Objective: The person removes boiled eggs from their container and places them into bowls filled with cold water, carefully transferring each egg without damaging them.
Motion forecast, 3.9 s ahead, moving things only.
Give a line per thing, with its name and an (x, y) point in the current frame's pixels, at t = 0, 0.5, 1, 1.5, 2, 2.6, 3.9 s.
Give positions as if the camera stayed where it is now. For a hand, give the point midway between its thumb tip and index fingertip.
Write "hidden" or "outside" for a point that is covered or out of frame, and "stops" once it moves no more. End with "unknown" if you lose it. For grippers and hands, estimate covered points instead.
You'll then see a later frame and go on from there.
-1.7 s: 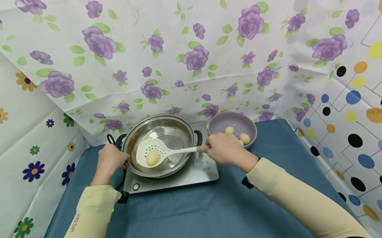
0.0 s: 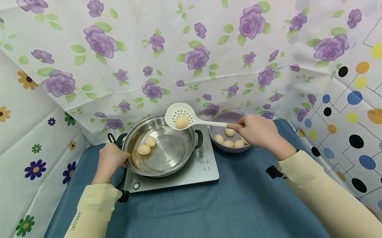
white slotted spoon with wooden handle: (196, 120) (212, 118) (225, 120) (235, 122) (239, 124) (240, 124) (242, 121)
light brown egg: (181, 122) (198, 118) (212, 119) (222, 121) (226, 124) (224, 124) (219, 132)
right hand: (233, 133) (247, 132) (257, 134) (265, 135) (267, 136) (269, 139) (270, 136)

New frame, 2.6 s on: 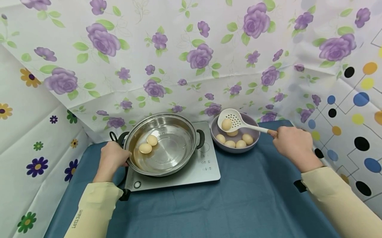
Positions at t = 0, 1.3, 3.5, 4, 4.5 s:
white slotted spoon with wooden handle: (243, 124) (244, 121) (198, 110) (183, 122) (179, 126)
light brown egg: (226, 124) (221, 131) stops
right hand: (272, 140) (273, 137) (233, 126) (216, 133) (208, 134)

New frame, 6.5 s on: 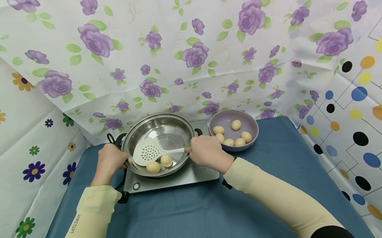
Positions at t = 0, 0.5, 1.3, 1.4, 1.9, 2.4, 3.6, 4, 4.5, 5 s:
white slotted spoon with wooden handle: (161, 152) (169, 147) (171, 156) (171, 156) (171, 155) (175, 148) (206, 119) (224, 121) (239, 125) (246, 126)
light brown egg: (153, 167) (170, 162) (149, 166) (151, 167) (150, 165) (157, 156) (189, 120) (207, 120) (221, 123) (228, 125)
light brown egg: (167, 160) (179, 156) (154, 137) stops
right hand: (189, 153) (198, 148) (206, 148) (206, 148) (206, 148) (209, 144) (245, 128) (259, 132) (270, 138) (274, 135)

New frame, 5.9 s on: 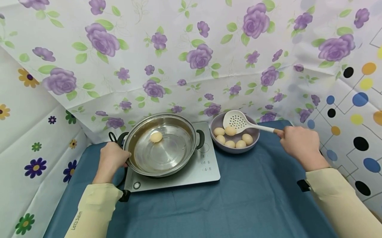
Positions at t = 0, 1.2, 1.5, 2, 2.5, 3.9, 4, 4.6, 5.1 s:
white slotted spoon with wooden handle: (248, 124) (226, 111) (200, 112) (180, 123) (182, 123) (168, 145) (167, 150) (167, 158) (166, 156)
light brown egg: (156, 137) (156, 137) (156, 137) (156, 137) (156, 137) (145, 158) (146, 162) (152, 164) (147, 162)
right hand: (279, 138) (256, 129) (233, 128) (211, 132) (206, 132) (193, 153) (193, 156) (197, 158) (199, 157)

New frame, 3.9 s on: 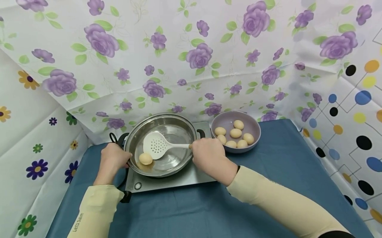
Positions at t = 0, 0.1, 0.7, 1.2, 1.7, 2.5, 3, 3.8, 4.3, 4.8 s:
white slotted spoon with wooden handle: (168, 145) (168, 150) (168, 158) (167, 156) (173, 143) (211, 117) (231, 117) (244, 122) (245, 123) (246, 119)
light brown egg: (146, 159) (146, 162) (152, 164) (148, 162) (156, 147) (195, 116) (216, 115) (228, 121) (229, 124) (225, 126)
right hand: (194, 153) (194, 156) (198, 158) (199, 157) (207, 147) (242, 131) (261, 133) (271, 137) (275, 138) (276, 135)

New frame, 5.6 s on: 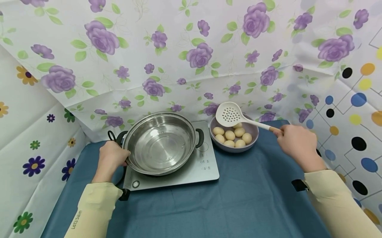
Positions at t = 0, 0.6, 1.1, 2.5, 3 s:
white slotted spoon with wooden handle: (243, 119) (249, 119) (265, 123) (274, 136) hidden
right hand: (273, 135) (275, 140) (286, 148) (289, 161) unknown

